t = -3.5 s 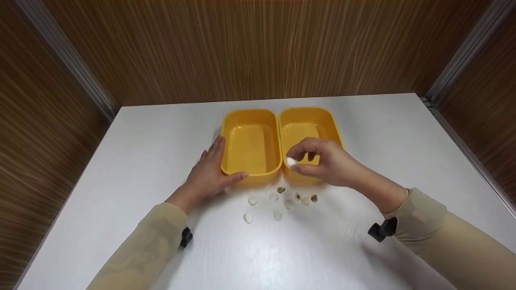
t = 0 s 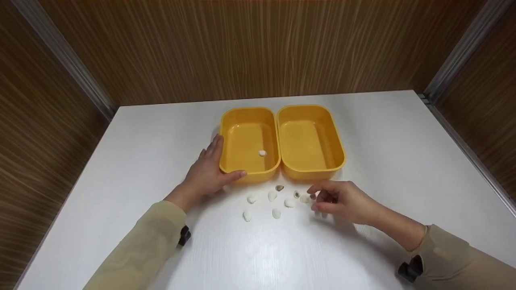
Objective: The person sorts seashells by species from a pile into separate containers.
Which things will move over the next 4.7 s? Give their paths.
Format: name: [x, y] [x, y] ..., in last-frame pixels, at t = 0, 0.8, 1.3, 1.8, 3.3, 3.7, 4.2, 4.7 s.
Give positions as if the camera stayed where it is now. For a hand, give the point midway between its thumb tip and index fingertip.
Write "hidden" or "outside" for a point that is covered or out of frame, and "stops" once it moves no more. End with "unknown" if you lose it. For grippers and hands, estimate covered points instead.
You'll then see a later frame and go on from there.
small white seashell: [305, 198] [305, 198] [305, 198] [304, 199] [306, 206] [308, 206] [304, 192] [274, 155]
right hand: [314, 200] [310, 202] [310, 202] [310, 203] [314, 206] [314, 207] [311, 193] [283, 156]

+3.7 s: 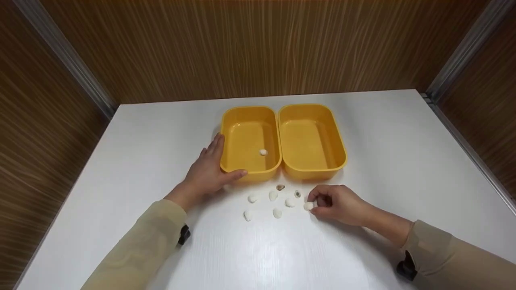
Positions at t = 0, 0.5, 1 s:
small white seashell: [309, 205] [305, 192] [275, 154]
right hand: [315, 207] [312, 193] [284, 156]

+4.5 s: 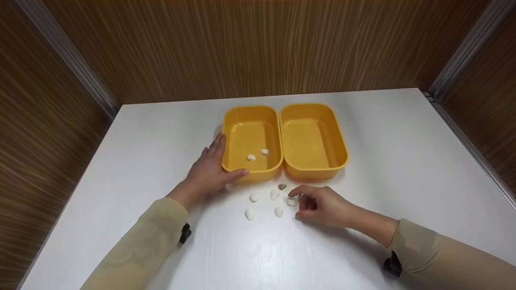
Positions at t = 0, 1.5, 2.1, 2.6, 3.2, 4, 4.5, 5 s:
small white seashell: [291, 201] [291, 204] [293, 207] [294, 208] [294, 209] [299, 209] [298, 182] [285, 147]
right hand: [298, 206] [297, 207] [298, 209] [298, 210] [299, 210] [305, 208] [303, 183] [291, 148]

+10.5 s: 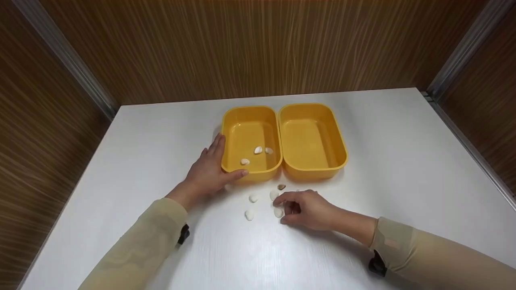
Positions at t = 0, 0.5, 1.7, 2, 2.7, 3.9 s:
small white seashell: [278, 212] [278, 213] [280, 215] [281, 215] [281, 216] [272, 183]
right hand: [283, 213] [283, 213] [285, 215] [286, 216] [286, 216] [276, 183]

